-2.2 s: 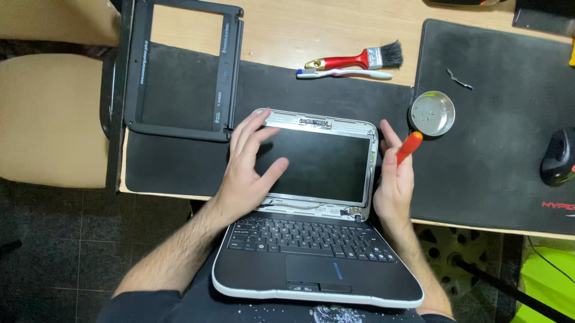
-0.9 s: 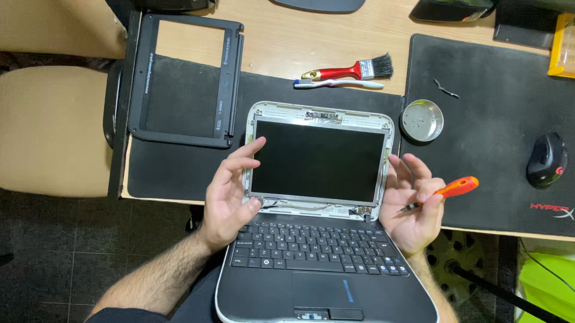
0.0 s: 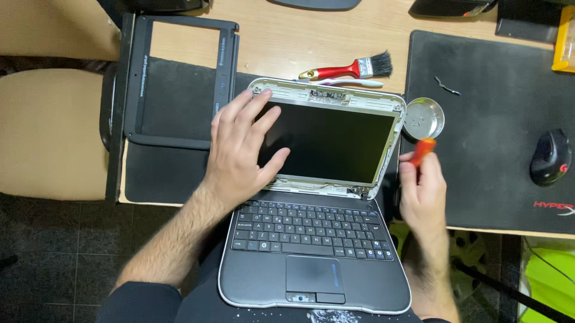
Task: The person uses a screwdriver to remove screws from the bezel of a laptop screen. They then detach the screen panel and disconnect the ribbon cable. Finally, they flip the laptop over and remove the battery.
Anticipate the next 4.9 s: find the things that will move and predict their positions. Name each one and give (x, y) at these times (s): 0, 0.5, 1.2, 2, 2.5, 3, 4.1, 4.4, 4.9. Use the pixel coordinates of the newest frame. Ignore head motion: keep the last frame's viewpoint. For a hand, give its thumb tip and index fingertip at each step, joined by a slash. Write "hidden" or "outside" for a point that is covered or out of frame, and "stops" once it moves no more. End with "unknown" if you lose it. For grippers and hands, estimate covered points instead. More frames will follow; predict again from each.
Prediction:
small white and black laptop: (314, 199) (316, 197) (315, 187) stops
LCD screen panel: (323, 143) (325, 144) (326, 175) (314, 228) (312, 231) (312, 231) (309, 227) (312, 222) (311, 221)
orange-red screwdriver: (419, 156) (400, 161) stops
left hand: (288, 146)/(280, 109) (304, 133)/(291, 101) (251, 173)/(259, 149) (245, 211)/(250, 212) (242, 212)/(249, 215) (260, 195)/(264, 187) (323, 179)/(328, 179) (306, 189)/(331, 177) (285, 192)/(289, 178)
right hand: (406, 161)/(404, 157) (395, 167)/(408, 153) (389, 183)/(388, 180) (387, 227)/(378, 221) (385, 238)/(376, 226) (387, 241)/(376, 224) (387, 246)/(377, 231) (387, 240)/(377, 220) (391, 211)/(386, 198)

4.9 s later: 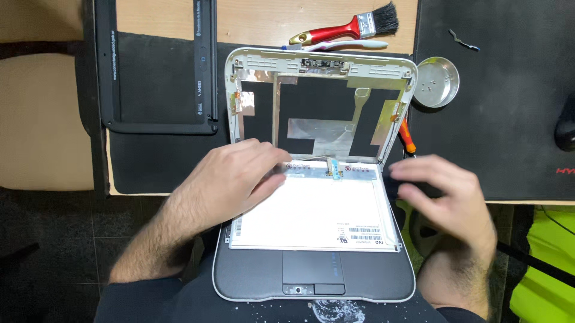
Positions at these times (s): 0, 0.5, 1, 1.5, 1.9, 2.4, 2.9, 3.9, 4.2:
orange-red screwdriver: (407, 141) (407, 134) (386, 160) (378, 148) (380, 149) (380, 152) stops
left hand: (281, 177)/(284, 162) (335, 190)/(328, 169) (332, 165)/(330, 167) stops
right hand: (398, 190)/(393, 176) (405, 147)/(409, 141) (361, 176)/(391, 147) (360, 164)/(390, 129) (363, 166)/(391, 131) (364, 168)/(392, 134) (365, 168)/(393, 136) (364, 169)/(395, 144) (363, 168)/(394, 145)

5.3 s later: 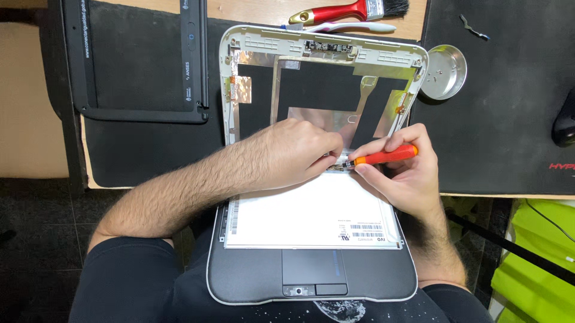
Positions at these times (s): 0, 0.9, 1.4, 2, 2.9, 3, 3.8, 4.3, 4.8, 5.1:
small white and black laptop: (313, 161) (313, 161) (313, 161) (313, 161) (313, 161) (313, 161) (312, 175) stops
LCD screen panel: (310, 203) (310, 203) (310, 203) (321, 194) (574, 44) (570, 38) (548, 41) (561, 29) (557, 34) (557, 34)
orange-red screwdriver: (382, 157) (441, 144) (424, 131) stops
left hand: (333, 157)/(330, 159) (334, 151)/(331, 153) (249, 176)/(256, 178) (235, 163)/(244, 167) (214, 112)/(211, 115) (202, 114)/(202, 116) (229, 122)/(227, 125) (231, 123)/(228, 125) (226, 126)/(207, 104) (228, 137)/(233, 109)
right hand: (357, 169)/(389, 146) (421, 145)/(465, 119) (420, 141)/(422, 135) (393, 183)/(392, 183) (559, 121)/(572, 102) (556, 105)/(561, 97) (483, 107)/(505, 82) (491, 93)/(510, 70) (469, 127)/(468, 119) (389, 156)/(403, 124)

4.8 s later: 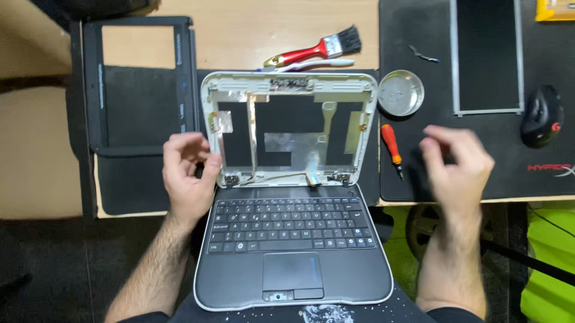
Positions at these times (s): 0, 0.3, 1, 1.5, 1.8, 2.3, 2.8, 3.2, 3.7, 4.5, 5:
small white and black laptop: (290, 192) (291, 190) (291, 172) (290, 165) (291, 182) (296, 213) (298, 250) (294, 256) (294, 144) (294, 151) (292, 151)
left hand: (215, 154)/(199, 137) (218, 164)/(223, 140) (208, 137)/(217, 126) (208, 130)/(218, 117) (210, 146)/(217, 130) (194, 201)/(222, 167) (184, 295)/(215, 219) (225, 256)/(222, 238) (231, 149)/(218, 126) (251, 150)/(224, 128) (285, 172)/(277, 175)
right hand: (430, 138)/(427, 132) (364, 171)/(372, 141) (360, 148)/(374, 119) (362, 147)/(376, 118) (366, 158)/(366, 132) (374, 189)/(373, 166) (375, 234)/(373, 210) (364, 241)/(364, 230) (352, 146)/(373, 123) (343, 151)/(364, 130) (385, 147)/(397, 146)

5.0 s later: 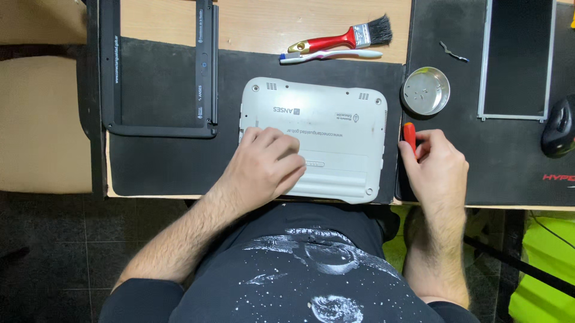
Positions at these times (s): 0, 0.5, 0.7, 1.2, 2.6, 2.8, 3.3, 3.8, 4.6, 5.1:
orange-red screwdriver: (411, 141) (389, 145) (370, 137) (361, 136) (344, 135) (341, 137) (344, 136) (371, 126) (402, 132) (402, 132)
laptop battery pack: (314, 184) (314, 184) (314, 184) (314, 184) (314, 184) (314, 184) (314, 184) (315, 185) (314, 180) (304, 126)
left hand: (304, 162)/(295, 165) (300, 159)/(306, 139) (300, 161)/(309, 140) (299, 161)/(309, 137) (299, 160)/(311, 138) (299, 160)/(311, 138) (323, 189)/(314, 160) (318, 203)/(315, 173) (330, 178)/(338, 173) (290, 113)/(295, 107)
right hand: (404, 144)/(416, 144) (386, 143)/(383, 141) (367, 134)/(364, 124) (352, 139)/(360, 123) (336, 145)/(341, 112) (335, 140)/(336, 109) (338, 141)/(337, 110) (365, 132)/(377, 89) (361, 202)/(346, 163) (319, 146)/(311, 111)

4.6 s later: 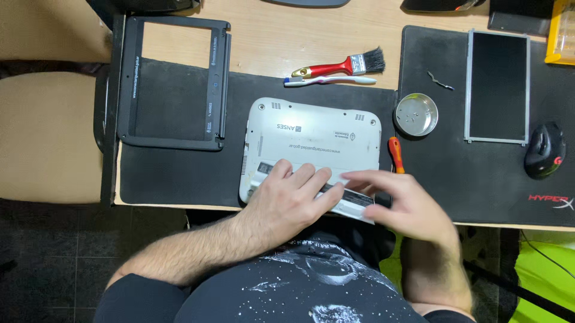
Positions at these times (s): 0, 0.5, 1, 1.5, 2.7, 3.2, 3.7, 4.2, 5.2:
orange-red screwdriver: (397, 158) (397, 158) (397, 158) (397, 158) (399, 154) (384, 175) (377, 190) stops
laptop battery pack: (314, 191) (306, 142) (297, 25) outside hidden hidden hidden hidden hidden
left hand: (329, 190)/(337, 185) (294, 130)/(298, 125) (310, 100)/(297, 60) (309, 112)/(300, 101) (305, 135)/(306, 122) (313, 150)/(313, 118) (312, 149)/(309, 118) (311, 148)/(309, 118) (313, 144)/(309, 114)
right hand: (359, 212)/(344, 177) (320, 161)/(312, 128) (324, 41)/(312, 8) (310, 3)/outside (395, 171)/(403, 162) (366, 180)/(384, 167) (358, 193)/(377, 184) (357, 194)/(369, 191) (357, 193)/(369, 188)

